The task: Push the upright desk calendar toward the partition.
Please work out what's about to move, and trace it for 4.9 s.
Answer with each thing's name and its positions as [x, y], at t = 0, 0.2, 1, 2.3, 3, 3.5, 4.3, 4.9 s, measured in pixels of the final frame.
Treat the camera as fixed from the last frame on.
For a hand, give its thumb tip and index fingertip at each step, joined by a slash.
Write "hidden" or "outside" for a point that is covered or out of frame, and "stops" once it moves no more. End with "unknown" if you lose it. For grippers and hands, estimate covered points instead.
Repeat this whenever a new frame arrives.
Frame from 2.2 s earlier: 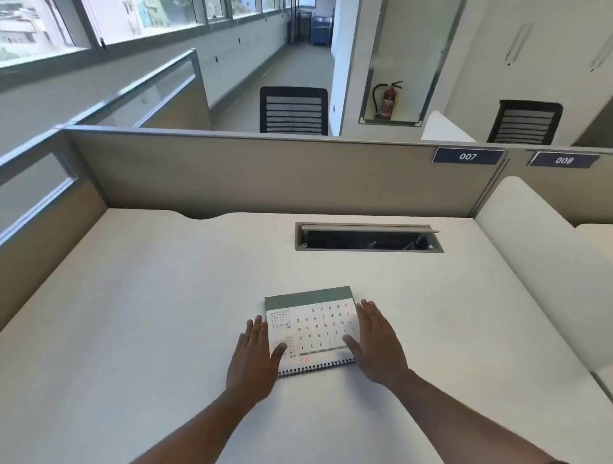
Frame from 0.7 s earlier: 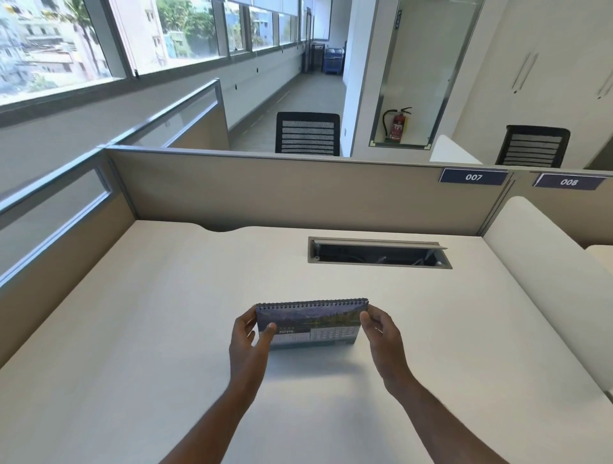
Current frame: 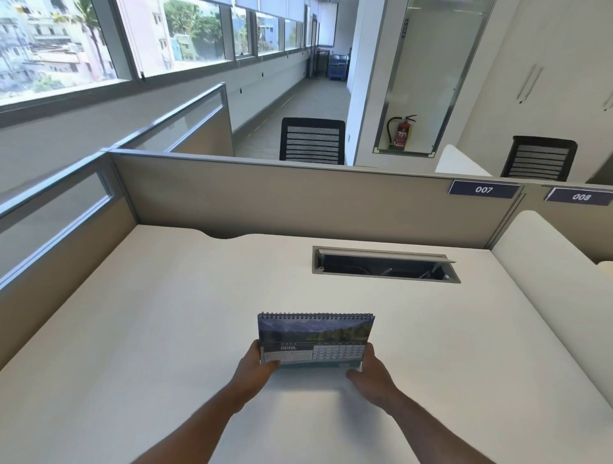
spiral-bound desk calendar: [314, 341] [314, 339] [312, 333] [310, 337] [274, 309] [249, 274] [232, 256] [235, 251]
left hand: [277, 364]/[275, 344] [270, 376]/[272, 349] [254, 333]/[261, 338] [253, 328]/[258, 329] [218, 307]/[229, 305] [196, 270]/[210, 270] [185, 255]/[193, 253] [194, 250]/[203, 253]
right hand: [351, 374]/[355, 354] [352, 377]/[357, 356] [364, 347]/[351, 345] [357, 336]/[350, 341] [323, 306]/[312, 314] [293, 269]/[282, 277] [272, 255]/[263, 259] [270, 248]/[261, 254]

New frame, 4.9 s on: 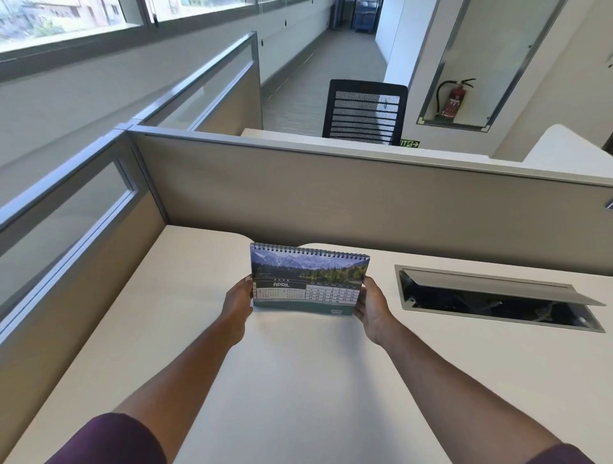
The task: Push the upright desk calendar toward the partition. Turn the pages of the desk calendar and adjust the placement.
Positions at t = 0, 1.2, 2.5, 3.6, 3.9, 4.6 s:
left hand: [254, 278]/[266, 284] [247, 276]/[261, 281] [225, 271]/[241, 281] [220, 247]/[235, 252] [230, 263]/[249, 270] [234, 267]/[251, 281]
right hand: [357, 278]/[344, 287] [356, 272]/[340, 281] [369, 274]/[351, 290] [377, 259]/[367, 263] [352, 292]/[353, 284] [355, 284]/[349, 295]

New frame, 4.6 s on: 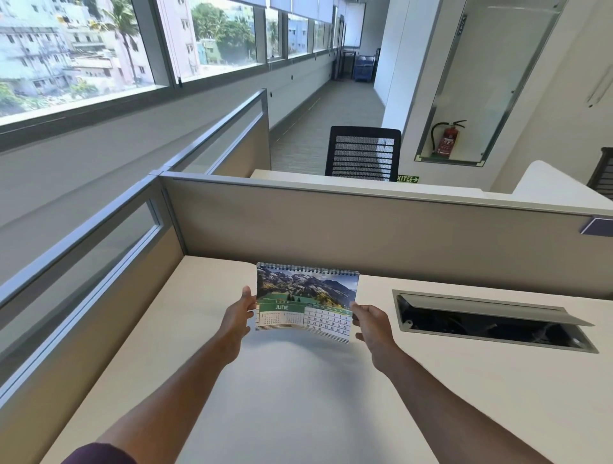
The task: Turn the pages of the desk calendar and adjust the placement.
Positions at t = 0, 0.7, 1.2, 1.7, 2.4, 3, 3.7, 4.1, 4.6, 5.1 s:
spiral-bound desk calendar: [306, 298] [303, 294] [306, 289] [305, 289] [307, 284] [309, 281] [304, 302] stops
left hand: [245, 288]/[260, 302] [226, 249]/[263, 253] [236, 257]/[257, 266] [270, 287]/[269, 286] [270, 279]/[267, 283] [258, 276]/[268, 286] [249, 295]/[267, 303] [246, 299]/[263, 303] [246, 307]/[263, 306] [243, 300]/[259, 305]
right hand: [353, 303]/[348, 314] [392, 256]/[354, 261] [373, 260]/[353, 265] [352, 287]/[350, 285] [338, 290]/[337, 293] [344, 303]/[339, 297] [347, 306]/[328, 311] [345, 311]/[338, 309] [342, 314]/[331, 313] [349, 314]/[339, 311]

